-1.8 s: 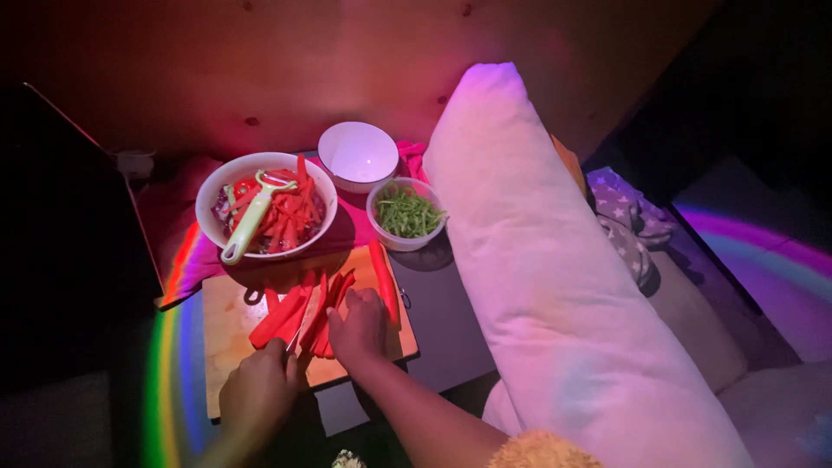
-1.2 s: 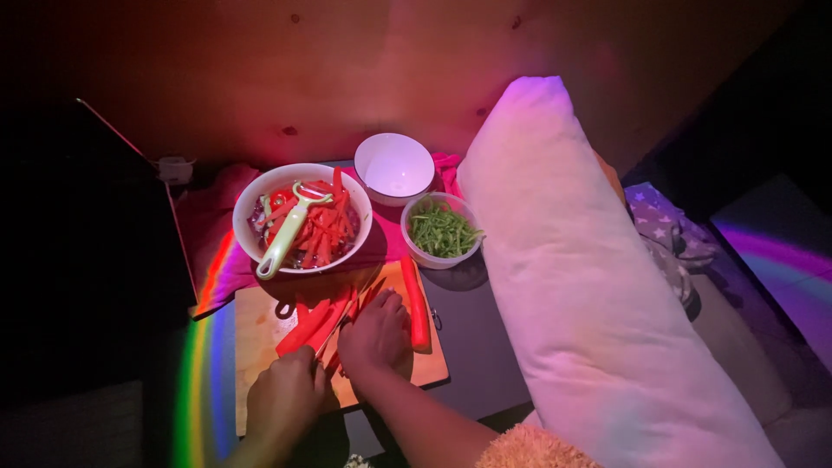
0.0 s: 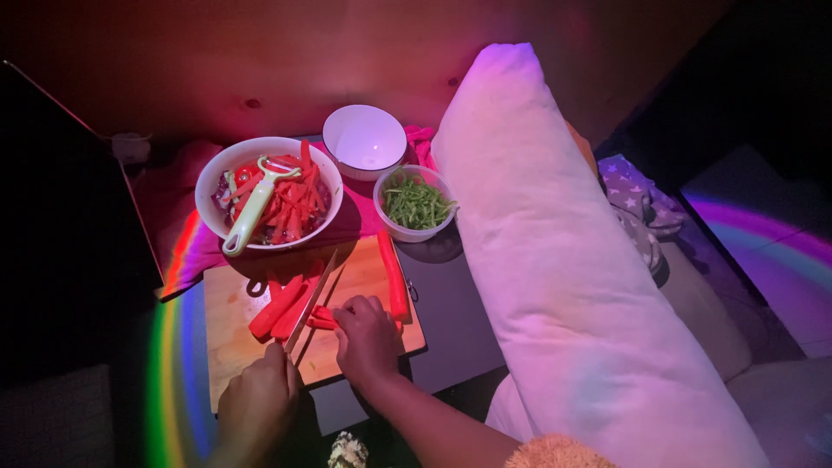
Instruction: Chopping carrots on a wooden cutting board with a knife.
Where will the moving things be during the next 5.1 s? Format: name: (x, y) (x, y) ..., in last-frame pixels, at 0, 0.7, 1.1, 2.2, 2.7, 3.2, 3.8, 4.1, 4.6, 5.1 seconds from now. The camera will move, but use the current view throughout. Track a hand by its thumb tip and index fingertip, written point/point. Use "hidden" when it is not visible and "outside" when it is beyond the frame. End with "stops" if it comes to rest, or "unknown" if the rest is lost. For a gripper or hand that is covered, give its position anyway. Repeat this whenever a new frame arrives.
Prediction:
kitchen knife: (304, 316) (300, 321) (293, 332) (309, 339) (311, 323) (307, 321) (310, 325) (319, 323) (324, 318) (319, 329)
left hand: (290, 361)/(279, 367) (284, 368)/(269, 372) (280, 394)/(264, 397) (292, 397)/(277, 398) (297, 374)/(281, 378) (292, 380)/(274, 385) (296, 379)/(280, 381) (305, 378)/(290, 375) (311, 370)/(297, 370) (310, 383)/(289, 384)
right hand: (337, 334)/(332, 315) (321, 325)/(323, 315) (321, 333)/(331, 329) (323, 333)/(333, 325) (321, 326)/(332, 318) (330, 320)/(330, 319) (333, 326)/(339, 319) (332, 325)/(337, 316) (335, 327)/(337, 313) (338, 330)/(347, 315)

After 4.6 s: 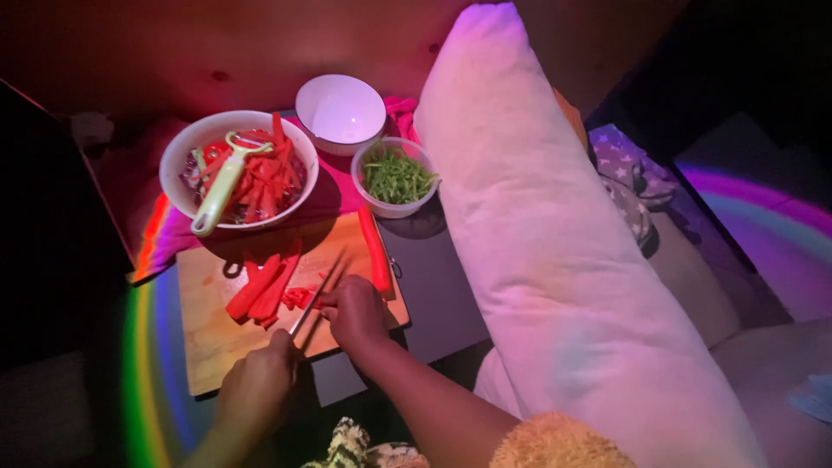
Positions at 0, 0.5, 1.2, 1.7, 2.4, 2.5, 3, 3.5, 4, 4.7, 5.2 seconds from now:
kitchen knife: (311, 304) (305, 315) (291, 314) (306, 316) (300, 312) (297, 310) (298, 308) (300, 305) (295, 319) (314, 311) (304, 332)
left hand: (299, 357)/(284, 357) (297, 369)/(277, 371) (274, 372)/(257, 371) (292, 368)/(276, 372) (283, 362)/(270, 367) (282, 363)/(267, 366) (281, 360)/(267, 367) (289, 364)/(269, 361) (280, 373)/(264, 374) (300, 365)/(283, 364) (287, 386)/(271, 384)
right hand: (322, 313)/(324, 299) (326, 316)/(334, 300) (322, 311)/(335, 298) (327, 330)/(337, 309) (327, 315)/(331, 295) (323, 311)/(327, 295) (322, 319)/(331, 302) (322, 315)/(329, 304) (319, 312)/(327, 302) (325, 335)/(334, 305) (332, 322)/(339, 309)

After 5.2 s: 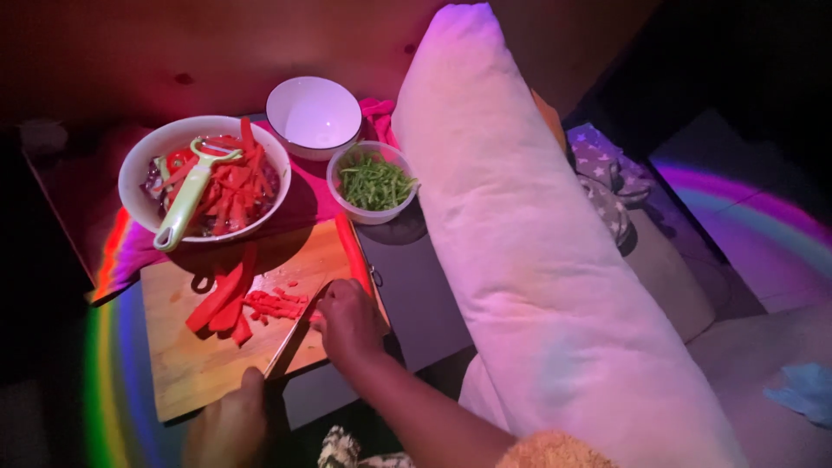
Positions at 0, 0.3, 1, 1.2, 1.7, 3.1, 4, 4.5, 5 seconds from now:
kitchen knife: (289, 338) (303, 318) (295, 321) (301, 328) (289, 318) (292, 305) (295, 321) (300, 310) (298, 333)
left hand: (273, 394)/(256, 393) (288, 374)/(271, 378) (279, 376)/(263, 378) (287, 382)/(270, 383) (268, 375)/(251, 376) (274, 365)/(261, 364) (269, 380)/(261, 378) (289, 353)/(274, 363) (277, 391)/(268, 394)
right hand: (318, 326)/(324, 314) (319, 323)/(324, 314) (314, 342)/(324, 308) (316, 338)/(329, 312) (333, 313)/(328, 306) (315, 312)/(318, 302) (305, 320)/(315, 304) (314, 320)/(324, 308) (317, 315)/(311, 304)

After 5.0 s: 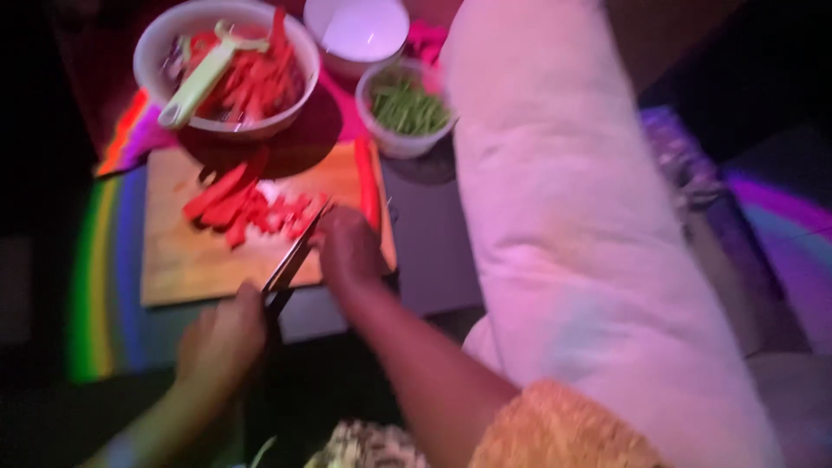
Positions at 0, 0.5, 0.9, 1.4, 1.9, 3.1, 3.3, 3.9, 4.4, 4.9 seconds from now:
kitchen knife: (289, 256) (289, 237) (287, 239) (281, 237) (288, 233) (275, 239) (275, 235) (286, 236) (284, 268) (281, 245)
bunch of thin carrot strips: (289, 216) (272, 218) (275, 208) (278, 199) (271, 204) (258, 204) (258, 204) (259, 210) (263, 210) (268, 205)
left hand: (256, 308)/(247, 311) (277, 282)/(258, 293) (267, 296)/(252, 297) (253, 292)/(238, 289) (272, 280)/(254, 290) (256, 287)/(241, 294) (257, 281)/(238, 291) (270, 278)/(250, 289) (246, 318)/(237, 313) (262, 288)/(245, 297)
right hand: (309, 240)/(304, 227) (301, 244)/(307, 233) (308, 234)/(307, 226) (311, 208)/(309, 209) (304, 240)/(312, 221) (297, 232)/(297, 223) (297, 231)/(295, 225) (307, 239)/(298, 233) (309, 241)/(303, 236) (307, 239)/(313, 222)

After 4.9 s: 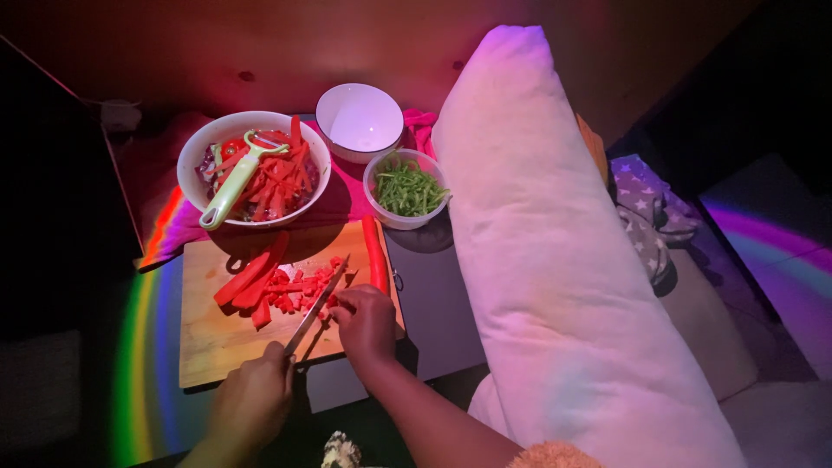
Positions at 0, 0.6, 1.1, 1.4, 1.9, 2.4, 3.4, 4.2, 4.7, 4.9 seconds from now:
kitchen knife: (309, 317) (321, 305) (305, 321) (302, 311) (295, 311) (266, 332) (226, 311) (237, 312) (261, 288) (283, 290)
bunch of thin carrot strips: (304, 290) (309, 290) (308, 290) (299, 296) (298, 298) (297, 297) (282, 304) stops
long flat carrot slice: (259, 278) (259, 278) (259, 278) (259, 278) (259, 278) (259, 278) (262, 271) (272, 263) (301, 260) (343, 259)
left hand: (294, 360)/(279, 368) (304, 350)/(287, 357) (275, 375)/(266, 368) (290, 331)/(278, 366) (275, 333)/(255, 379) (237, 357)/(193, 406) (212, 355)/(208, 357) (223, 352)/(216, 357) (247, 330)/(241, 328) (268, 328)/(257, 335)
right hand: (334, 311)/(338, 296) (335, 308)/(333, 306) (338, 295)/(341, 292) (329, 275)/(336, 281) (315, 282)/(321, 292) (324, 268)/(319, 272) (256, 318)/(256, 292) (269, 304)/(271, 300) (315, 254)/(318, 249) (372, 248)/(372, 242)

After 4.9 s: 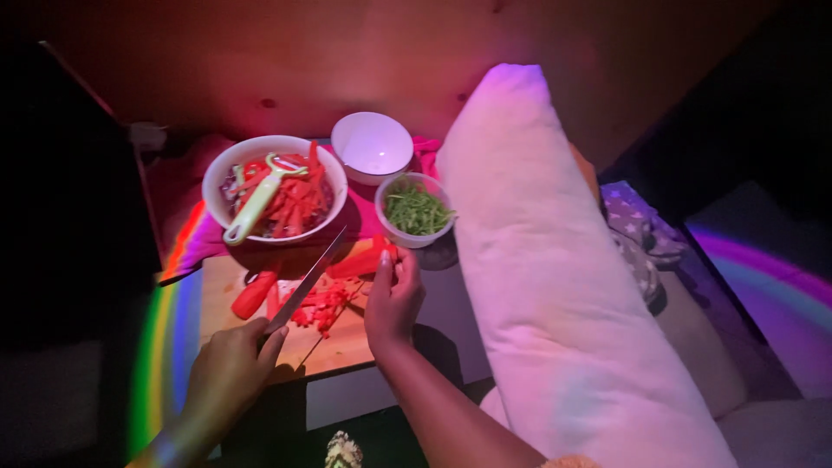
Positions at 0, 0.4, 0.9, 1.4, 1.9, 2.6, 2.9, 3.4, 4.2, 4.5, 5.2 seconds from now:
kitchen knife: (298, 294) (336, 325) (316, 316) (325, 339) (307, 323) (316, 313) (317, 298) (310, 320) (328, 297) (323, 312) (314, 347)
bunch of thin carrot strips: (321, 303) (321, 303) (312, 292) (299, 301) stops
long flat carrot slice: (360, 263) (370, 262) (354, 293) (358, 291) (347, 300) (337, 307) (336, 308) (334, 305) (331, 296) (326, 303) (329, 291)
left hand: (285, 330)/(271, 338) (324, 350)/(311, 370) (308, 354)/(295, 376) (315, 377)/(305, 396) (296, 360)/(281, 380) (306, 355)/(286, 368) (304, 351)/(286, 355) (297, 365)/(286, 370) (306, 328)/(304, 356) (313, 358)/(305, 361) (300, 406)/(289, 406)
right hand: (385, 254)/(384, 250) (372, 288)/(376, 275) (352, 329)/(353, 306) (355, 326)/(355, 311) (334, 351)/(338, 337) (317, 355)/(343, 296) (317, 360)/(347, 300) (321, 353)/(344, 300) (334, 335)/(343, 296) (328, 337)/(341, 291) (333, 332)/(345, 287)

